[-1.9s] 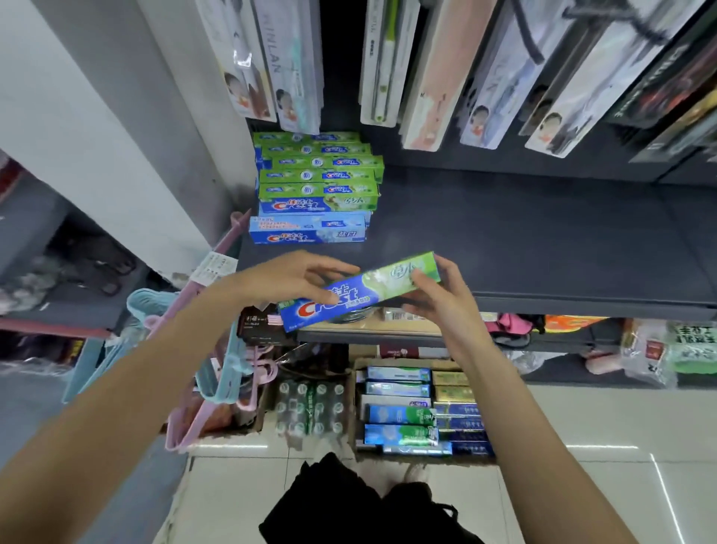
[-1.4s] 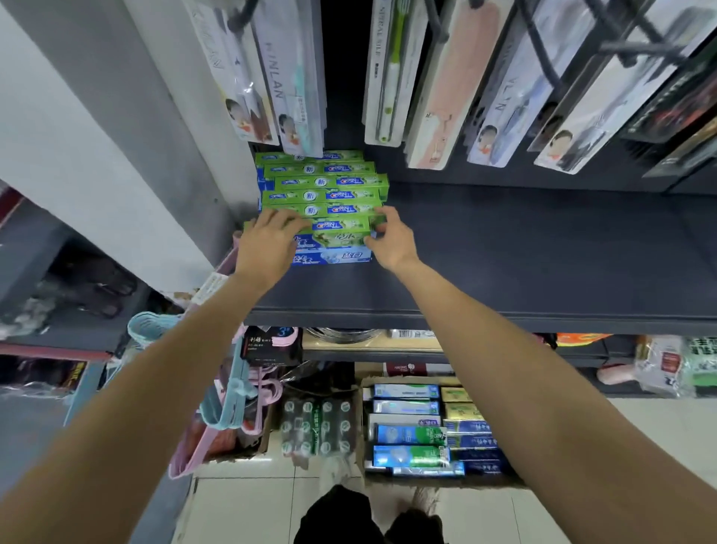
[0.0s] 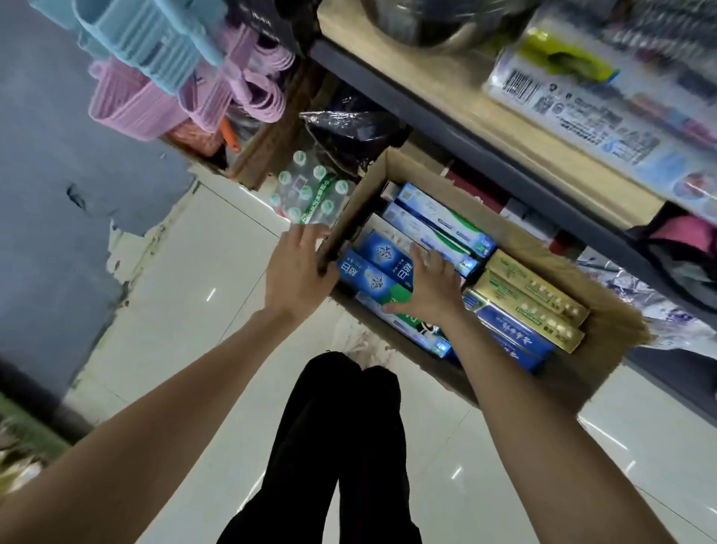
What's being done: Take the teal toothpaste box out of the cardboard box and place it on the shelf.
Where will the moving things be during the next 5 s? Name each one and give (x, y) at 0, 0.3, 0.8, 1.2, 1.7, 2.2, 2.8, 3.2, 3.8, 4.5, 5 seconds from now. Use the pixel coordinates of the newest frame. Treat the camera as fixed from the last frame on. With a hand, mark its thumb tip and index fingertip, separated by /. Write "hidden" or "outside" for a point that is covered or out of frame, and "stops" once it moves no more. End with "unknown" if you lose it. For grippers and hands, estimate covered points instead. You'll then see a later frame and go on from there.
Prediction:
blue and green Darlie toothpaste box: (390, 258) (409, 267) (442, 264) hidden hidden hidden hidden hidden hidden hidden hidden
blue and green Darlie toothpaste box: (375, 284) (393, 295) (401, 293) (366, 209) hidden hidden hidden hidden hidden hidden hidden
left hand: (328, 266)/(327, 234) (377, 295)/(397, 256) (366, 294)/(378, 260) (358, 270)/(349, 222) unknown
right hand: (381, 305)/(416, 243) (393, 309)/(425, 267) (459, 287)/(470, 279) (711, 380)/(703, 359) unknown

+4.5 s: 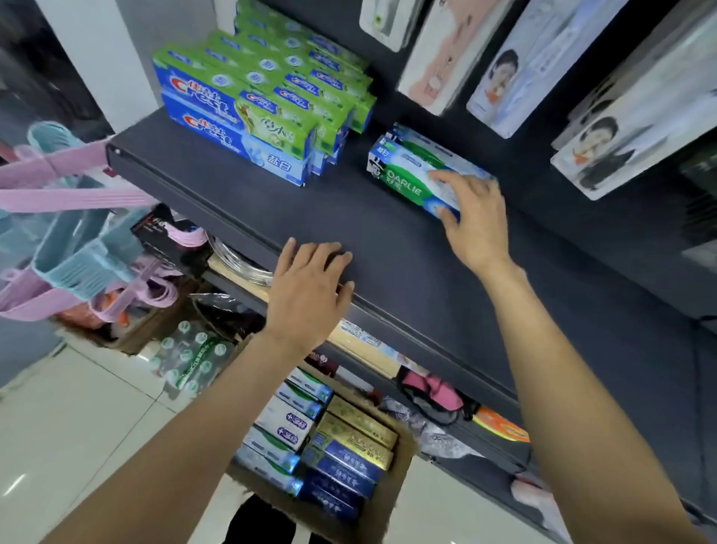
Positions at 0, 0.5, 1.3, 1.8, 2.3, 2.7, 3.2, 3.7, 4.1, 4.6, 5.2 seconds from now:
blue and green Darlie toothpaste box: (423, 182) (440, 201) stops
blue and green Darlie toothpaste box: (298, 399) (298, 399) (298, 399) (298, 399) (298, 399) (280, 391) (340, 463) outside outside (451, 336) (418, 190)
blue and green Darlie toothpaste box: (272, 449) (272, 449) (272, 449) (265, 443) (267, 448) (237, 439) (272, 449) (321, 528) (294, 461) (245, 342) (323, 299)
left hand: (350, 280)/(345, 258) (318, 310)/(318, 300) (263, 465)/(280, 422) (257, 447)/(267, 414) (259, 434)/(249, 427) (239, 439)/(235, 408) (263, 434)/(275, 430) outside/(351, 492) outside/(326, 431) (254, 341)/(258, 338) (324, 304)/(320, 307)
right hand: (446, 209)/(436, 176) (381, 352)/(370, 343) (331, 446)/(333, 406) (298, 411)/(300, 386) (286, 414)/(302, 384) (294, 402)/(306, 387) (358, 448)/(346, 423) outside/(422, 508) (423, 479)/(428, 466) (490, 367)/(530, 349) (450, 220)/(483, 190)

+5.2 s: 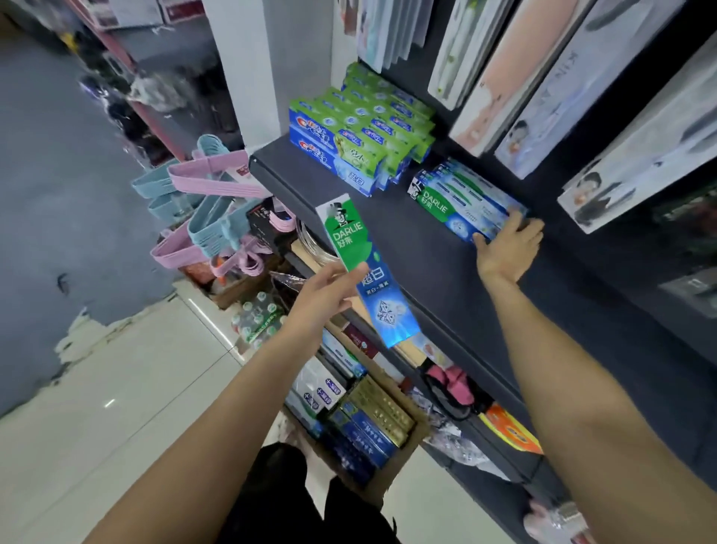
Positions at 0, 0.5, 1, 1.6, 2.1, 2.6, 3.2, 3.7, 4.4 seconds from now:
blue and green Darlie toothpaste box: (367, 270) (416, 251) (464, 273) (462, 217) stops
blue and green Darlie toothpaste box: (342, 354) (342, 354) (342, 354) (342, 354) (342, 354) (342, 354) (338, 367) (356, 395) (385, 400)
blue and green Darlie toothpaste box: (303, 415) (303, 415) (303, 415) (303, 415) (303, 415) (303, 415) (304, 414) (314, 376) (292, 332)
left hand: (366, 266)/(364, 272) (403, 278)/(395, 249) (428, 302)/(427, 270) (361, 271)/(366, 254) (251, 361)/(250, 344) (296, 394)/(305, 369) (295, 396)/(315, 397) (309, 383)/(310, 372) (299, 330)/(305, 326)
right hand: (477, 236)/(509, 216) (428, 263)/(458, 240) (465, 247)/(480, 236) (424, 224)/(432, 204) (319, 386)/(320, 374) (344, 380)/(348, 361) (344, 383)/(355, 371) (366, 405)/(365, 397) (377, 439)/(365, 405)

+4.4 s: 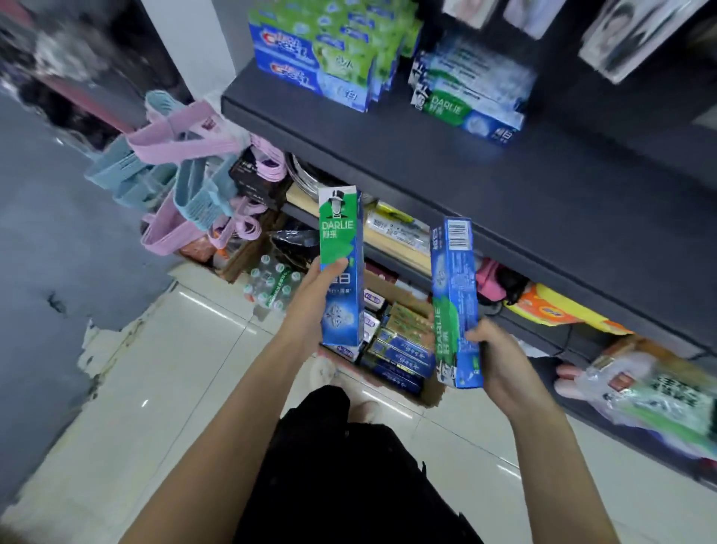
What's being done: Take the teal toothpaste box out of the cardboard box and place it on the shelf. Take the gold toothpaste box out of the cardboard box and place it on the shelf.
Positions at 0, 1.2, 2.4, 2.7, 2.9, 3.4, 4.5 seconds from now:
blue and green Darlie toothpaste box: (456, 303) (485, 165) (452, 120) stops
blue and green Darlie toothpaste box: (341, 267) (356, 222) (451, 174) (443, 125) (441, 137) stops
gold toothpaste box: (408, 332) (408, 332) (408, 332) (408, 332) (408, 332) (408, 332) (406, 357)
left hand: (347, 263)/(350, 259) (398, 220)/(379, 209) (449, 197)/(438, 175) (412, 216)/(415, 171) (412, 215)/(416, 173) (357, 313)/(360, 306) (384, 355)/(396, 332)
right hand: (460, 338)/(434, 315) (533, 163)/(546, 138) (476, 198)/(474, 177) (469, 140)/(473, 112) (470, 164)/(484, 129) (456, 354)/(440, 342) (408, 335)/(413, 323)

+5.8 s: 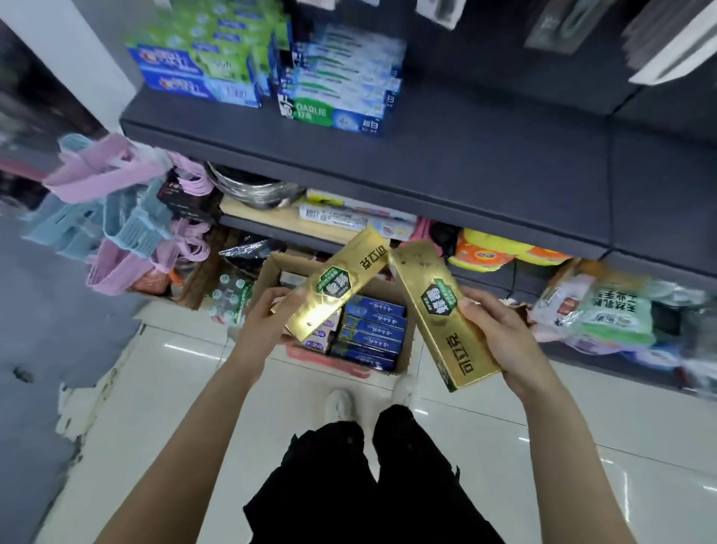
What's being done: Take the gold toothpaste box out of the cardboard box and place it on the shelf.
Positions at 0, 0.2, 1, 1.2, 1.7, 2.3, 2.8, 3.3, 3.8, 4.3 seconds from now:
gold toothpaste box: (445, 315) (463, 293) (500, 195) (510, 176) (494, 100) (478, 81) (470, 66) stops
gold toothpaste box: (336, 284) (351, 259) (423, 212) (413, 220) (382, 215) (409, 200) (440, 206) (482, 197) (459, 140) (470, 88)
left hand: (307, 289)/(301, 298) (320, 263)/(317, 269) (409, 231)/(404, 233) (403, 237)/(394, 241) (379, 235)/(367, 246) (407, 211)/(393, 221) (460, 179)/(418, 188) (458, 131)/(454, 154) (503, 192)/(474, 184) (434, 217)/(427, 195)
right hand: (459, 300)/(452, 289) (477, 280)/(474, 263) (511, 218)/(532, 156) (538, 169)/(552, 140) (520, 114)/(540, 94) (504, 120)/(529, 97) (477, 202)/(458, 159) (534, 180)/(513, 165) (496, 149)/(500, 110) (475, 135)/(456, 105)

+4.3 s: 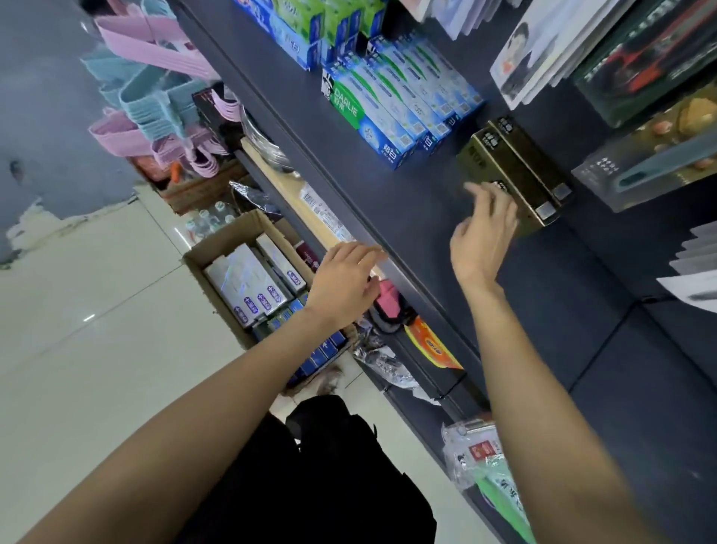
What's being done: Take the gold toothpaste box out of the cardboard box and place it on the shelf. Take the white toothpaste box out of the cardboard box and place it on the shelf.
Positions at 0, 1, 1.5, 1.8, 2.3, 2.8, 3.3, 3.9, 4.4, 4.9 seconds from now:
white toothpaste box with purple logo: (260, 276) (260, 276) (266, 279) (252, 283) (351, 357) (552, 342) (608, 284) (644, 284) stops
white toothpaste box with purple logo: (248, 283) (248, 283) (244, 285) (224, 282) (321, 329) (401, 333) (457, 345) (509, 360) (609, 289) (629, 307)
left hand: (376, 276)/(387, 252) (207, 293)/(188, 270) (225, 270)/(228, 268) (215, 292)/(217, 264) (334, 366)/(341, 358) (444, 347)/(423, 321) (489, 347)/(473, 324) (542, 383)/(534, 345) (487, 352)/(495, 316) (460, 348)/(470, 323)
right hand: (471, 227)/(469, 187) (249, 307)/(254, 261) (218, 296)/(254, 253) (213, 284)/(221, 244) (377, 363)/(366, 314) (563, 396)/(600, 356) (601, 332)/(631, 285) (541, 385)/(555, 339) (612, 333)/(615, 296) (548, 356)/(577, 324)

